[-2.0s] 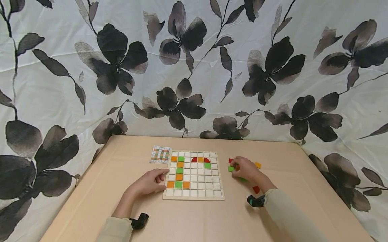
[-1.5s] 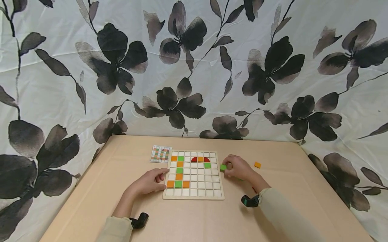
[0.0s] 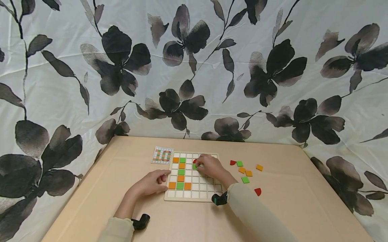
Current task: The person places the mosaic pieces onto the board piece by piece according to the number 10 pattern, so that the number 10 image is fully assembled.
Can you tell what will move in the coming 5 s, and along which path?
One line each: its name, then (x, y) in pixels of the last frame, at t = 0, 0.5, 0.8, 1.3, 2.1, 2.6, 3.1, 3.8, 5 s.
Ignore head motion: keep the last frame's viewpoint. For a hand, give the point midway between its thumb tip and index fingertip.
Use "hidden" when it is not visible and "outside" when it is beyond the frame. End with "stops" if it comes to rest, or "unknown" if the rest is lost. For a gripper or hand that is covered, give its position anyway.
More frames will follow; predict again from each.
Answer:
orange square tile: (249, 173) (249, 173) (249, 173) (249, 173) hidden hidden hidden (248, 174) (226, 171)
right hand: (195, 170) (196, 169) (204, 168) (212, 170) (228, 172) (235, 174) (242, 173) (247, 175) (225, 174)

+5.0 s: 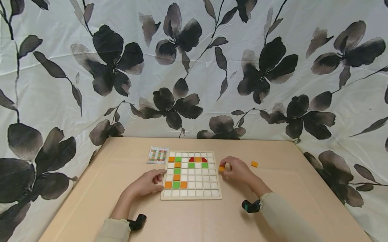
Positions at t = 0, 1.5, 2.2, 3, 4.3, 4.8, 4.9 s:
orange square tile: (222, 169) (206, 172) stops
orange square tile: (237, 167) (237, 167) (237, 166) (237, 165) (207, 171) (194, 173) (193, 172)
right hand: (221, 171) (208, 174) (227, 172) (236, 168) (207, 172) (193, 175) (191, 175)

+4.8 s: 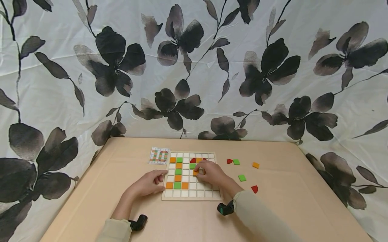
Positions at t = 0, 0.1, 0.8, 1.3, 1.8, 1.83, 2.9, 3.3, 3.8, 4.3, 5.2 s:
green square tile: (243, 177) (243, 177) (243, 177) (243, 177) hidden hidden (242, 179) (240, 180) (228, 179) (216, 179) (207, 180)
right hand: (194, 175) (193, 175) (191, 176) (199, 174) (217, 175) (218, 176) (241, 182) (239, 182) (228, 181) (215, 181) (206, 182)

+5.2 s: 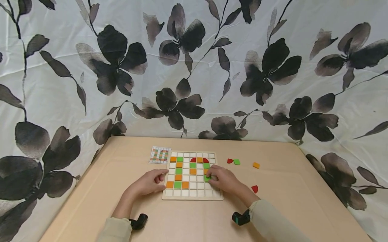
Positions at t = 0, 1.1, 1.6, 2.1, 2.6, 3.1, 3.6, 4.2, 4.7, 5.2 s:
green square tile: (237, 161) (237, 161) (237, 161) (237, 161) (237, 162) (237, 162) (237, 161) (234, 164) (221, 168) (205, 175)
right hand: (206, 182) (205, 182) (204, 183) (213, 178) (227, 170) (235, 165) (236, 164) (233, 166) (220, 170) (203, 177)

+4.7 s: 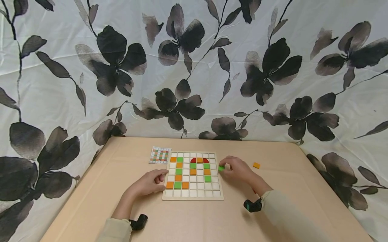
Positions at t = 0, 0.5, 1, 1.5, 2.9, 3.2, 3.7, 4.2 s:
green square tile: (221, 168) (205, 175) (195, 178) stops
right hand: (220, 170) (203, 177) (193, 179) (193, 182) (229, 166) (230, 162) (229, 164) (227, 164)

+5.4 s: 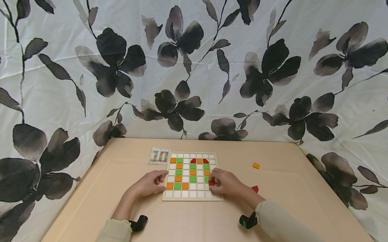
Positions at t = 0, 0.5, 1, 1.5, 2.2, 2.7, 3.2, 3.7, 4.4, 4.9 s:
red quarter-circle tile: (255, 189) (255, 189) (255, 189) (255, 189) (255, 189) (255, 189) (256, 188) (250, 189) (245, 192) (223, 187)
right hand: (209, 186) (204, 189) (206, 189) (208, 188) (214, 186) (240, 188) (253, 192) (246, 192) (245, 195) (223, 191)

